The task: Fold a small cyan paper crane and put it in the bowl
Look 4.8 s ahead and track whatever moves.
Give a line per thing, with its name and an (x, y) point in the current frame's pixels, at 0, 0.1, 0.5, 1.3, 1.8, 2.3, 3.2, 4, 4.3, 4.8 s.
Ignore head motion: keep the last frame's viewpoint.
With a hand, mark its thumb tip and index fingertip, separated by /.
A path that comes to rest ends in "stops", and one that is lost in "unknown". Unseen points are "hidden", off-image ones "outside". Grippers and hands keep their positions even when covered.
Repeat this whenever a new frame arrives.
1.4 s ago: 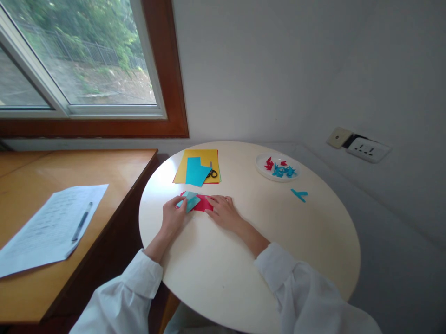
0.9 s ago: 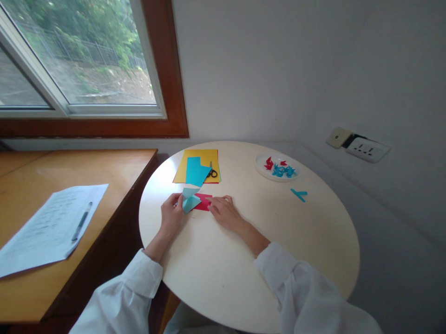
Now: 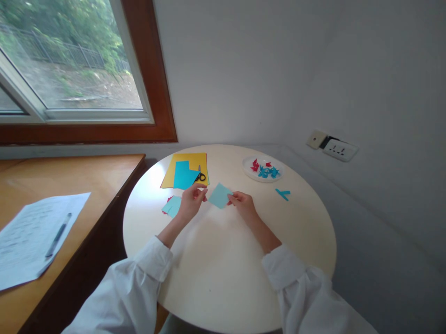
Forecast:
small light cyan paper sheet: (220, 196) (225, 194) (222, 197) (223, 197) (229, 191) (229, 192) (228, 191) (229, 192) stops
left hand: (207, 189)/(207, 189) (206, 187)/(205, 189) (173, 207)/(173, 206) (185, 223)/(186, 226) (221, 193)/(218, 192) (226, 196)/(220, 186) (225, 197)/(225, 192) (225, 197)/(223, 196) stops
right hand: (228, 195)/(228, 199) (233, 194)/(234, 199) (231, 198)/(231, 202) (231, 197)/(232, 202) (237, 193)/(237, 198) (236, 195)/(235, 194) (231, 201)/(232, 199) (235, 195)/(235, 197) (236, 194)/(237, 196) (237, 193)/(239, 193)

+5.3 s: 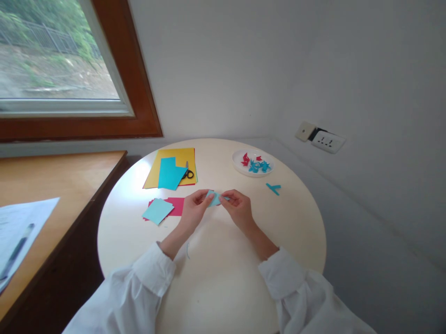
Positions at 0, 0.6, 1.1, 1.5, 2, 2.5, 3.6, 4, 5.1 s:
right hand: (219, 198)/(221, 198) (218, 199)/(220, 199) (218, 199)/(221, 199) (218, 199)/(221, 197) (220, 197)/(224, 190) (221, 195)/(225, 188) (224, 193)/(228, 188) (223, 193)/(224, 190) (216, 198)/(218, 201)

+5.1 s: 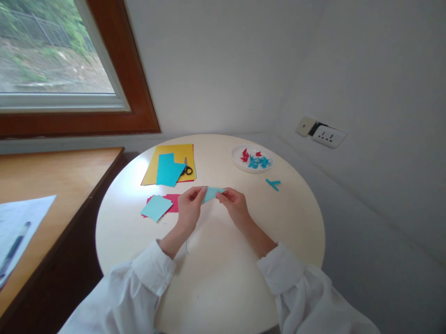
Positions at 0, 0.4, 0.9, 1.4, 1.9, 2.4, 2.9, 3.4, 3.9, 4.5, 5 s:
right hand: (215, 194)/(217, 198) (213, 196)/(214, 199) (212, 198)/(210, 198) (211, 199)/(208, 197) stops

